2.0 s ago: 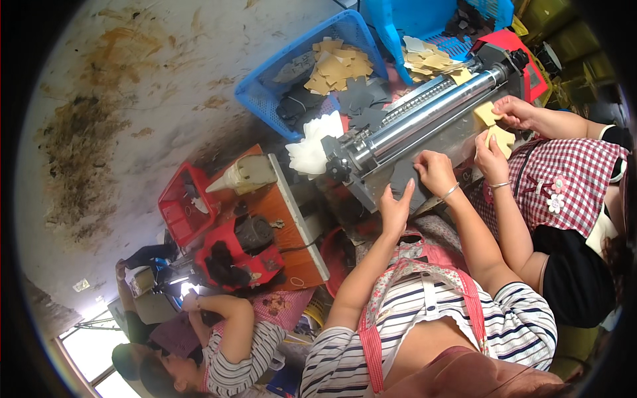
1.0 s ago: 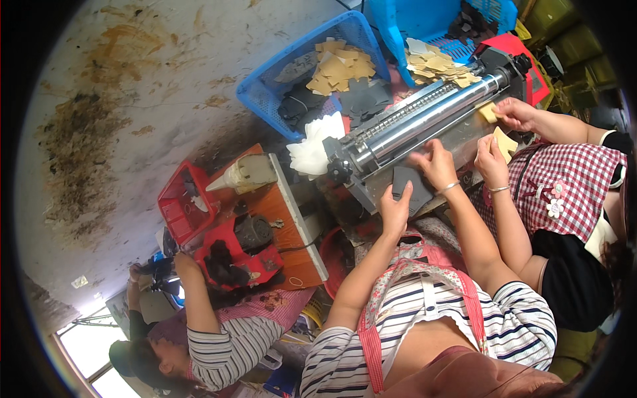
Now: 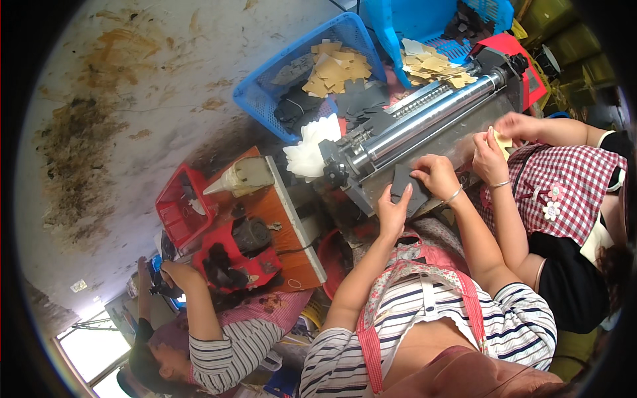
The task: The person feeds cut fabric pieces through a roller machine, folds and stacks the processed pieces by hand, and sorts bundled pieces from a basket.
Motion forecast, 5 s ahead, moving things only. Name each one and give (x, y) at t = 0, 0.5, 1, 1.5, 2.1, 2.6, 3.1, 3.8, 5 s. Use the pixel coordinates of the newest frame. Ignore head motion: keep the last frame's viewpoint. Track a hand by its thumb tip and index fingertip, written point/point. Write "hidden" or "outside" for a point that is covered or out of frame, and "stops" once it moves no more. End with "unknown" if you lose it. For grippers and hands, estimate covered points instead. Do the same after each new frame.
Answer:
right hand: (414, 174)/(418, 169) (421, 150)/(425, 151) (417, 169)/(421, 166) (417, 155)/(423, 155) (417, 166)/(421, 161) (418, 160)/(422, 157) (416, 156)/(423, 155) (416, 165)/(423, 164) (418, 160)/(425, 154)

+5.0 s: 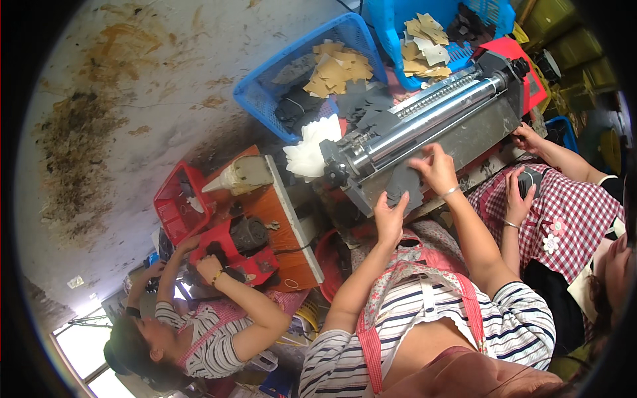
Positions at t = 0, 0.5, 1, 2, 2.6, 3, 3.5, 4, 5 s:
stack of dark grey fabric cutouts: hidden hidden hidden hidden hidden hidden hidden (369, 233) (403, 207)
left hand: (405, 193)/(400, 187) (407, 192)/(402, 185) (405, 190)/(403, 184) (393, 189)/(394, 185) (401, 196)/(388, 185) (406, 202)/(391, 190) (343, 213)/(329, 212) (380, 237)/(370, 225) (404, 205)/(396, 193)
right hand: (417, 161)/(424, 156) (415, 160)/(424, 159) (416, 159)/(422, 164) (413, 166)/(421, 167) (411, 169)/(415, 175) (420, 152)/(421, 157) (411, 158)/(423, 150) (387, 227)/(391, 226) (418, 202)/(416, 195)

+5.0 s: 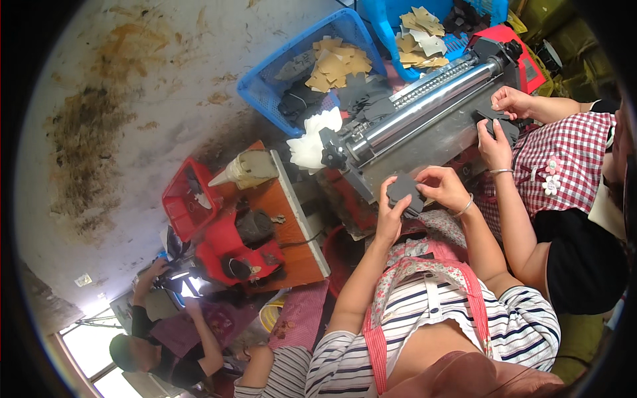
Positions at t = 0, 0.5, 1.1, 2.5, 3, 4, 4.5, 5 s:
stack of dark grey fabric cutouts: (405, 194) (406, 193) (407, 184) (400, 228) (398, 221) (403, 192) (404, 194) (407, 212)
single dark grey fabric piece: hidden hidden hidden hidden hidden (376, 110) (375, 110) (415, 158)
left hand: (406, 191)/(398, 180) (405, 183)/(401, 176) (402, 168)/(399, 166) (397, 232)/(398, 216) (399, 220)/(395, 210) (400, 187)/(398, 180) (400, 189)/(401, 183) (404, 208)/(404, 199)
right hand: (420, 188)/(418, 181) (422, 171)/(422, 169) (415, 162)/(422, 156) (378, 221)/(379, 227) (413, 207)/(413, 212) (406, 176)/(414, 171) (379, 103)/(377, 96) (422, 155)/(424, 155)

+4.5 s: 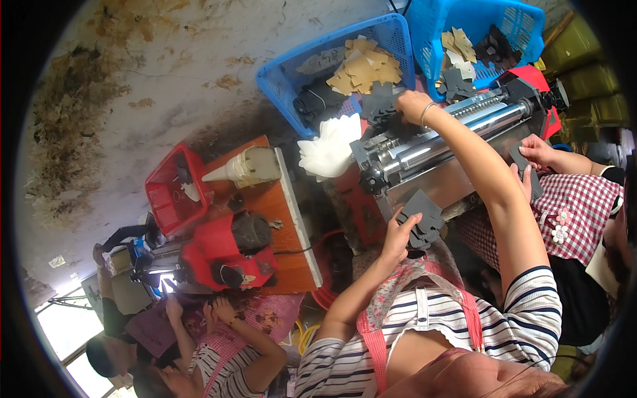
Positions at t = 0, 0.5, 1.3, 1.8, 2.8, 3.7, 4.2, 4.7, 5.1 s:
stack of dark grey fabric cutouts: (421, 219) (421, 237) (425, 212) stops
single dark grey fabric piece: (400, 125) (436, 184) (428, 172) hidden hidden hidden hidden hidden hidden
left hand: (419, 214)/(418, 206) (419, 233)/(419, 223) (423, 201)/(419, 195) (423, 199)/(418, 195) (425, 200)/(419, 195) (422, 205)/(417, 199) (422, 198)/(419, 199) (418, 199)/(417, 200) (418, 202)/(418, 202)
right hand: (406, 119)/(404, 111) (443, 182)/(444, 182) (439, 172)/(444, 175) (431, 199)/(438, 191) (431, 202)/(434, 193) (438, 184)/(439, 186) (436, 187)/(440, 189) (437, 173)/(441, 177) (448, 183)/(450, 187)

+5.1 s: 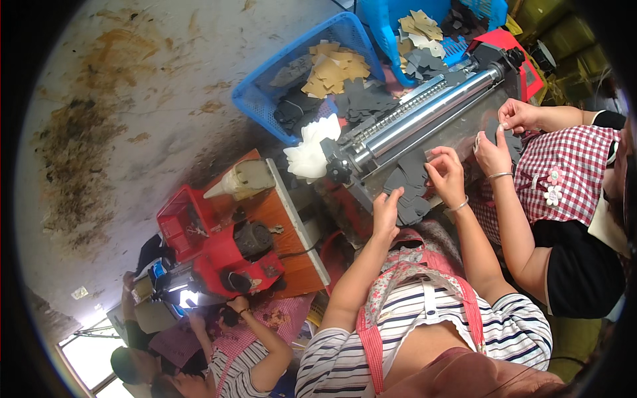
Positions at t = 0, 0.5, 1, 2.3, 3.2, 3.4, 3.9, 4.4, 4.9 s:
right hand: (428, 165)/(431, 168) (430, 159)/(433, 161) (417, 165)/(423, 166) (422, 178)/(425, 173) (415, 159)/(420, 165) (417, 175)/(423, 176) (420, 170)/(427, 172) (418, 173)/(422, 172) (425, 184)/(426, 178)

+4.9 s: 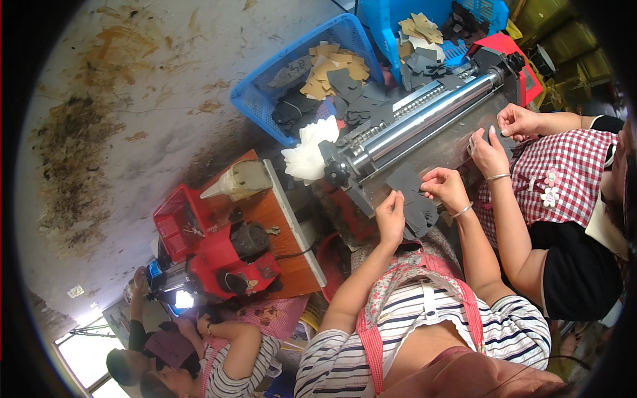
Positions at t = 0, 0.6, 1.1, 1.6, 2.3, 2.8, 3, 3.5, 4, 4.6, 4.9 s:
stack of dark grey fabric cutouts: (414, 204) (412, 211) (402, 216) (405, 208) (407, 203) stops
left hand: (400, 193)/(403, 191) (399, 200)/(395, 186) (389, 195)/(389, 185) (392, 185)/(389, 184) (398, 190)/(400, 195) (394, 190)/(398, 200) (393, 191)/(397, 199) (400, 189)/(401, 186) (398, 190)/(401, 194) (405, 187)/(405, 183) (404, 192)/(400, 185)
right hand: (423, 187)/(424, 181) (424, 183)/(422, 180) (425, 154)/(424, 154) (420, 173)/(422, 176) (420, 160)/(425, 165) (417, 163)/(424, 165) (415, 171)/(422, 173) (411, 184)/(414, 177) (416, 178)/(418, 177) (413, 173)/(417, 168) (413, 178)/(416, 170)

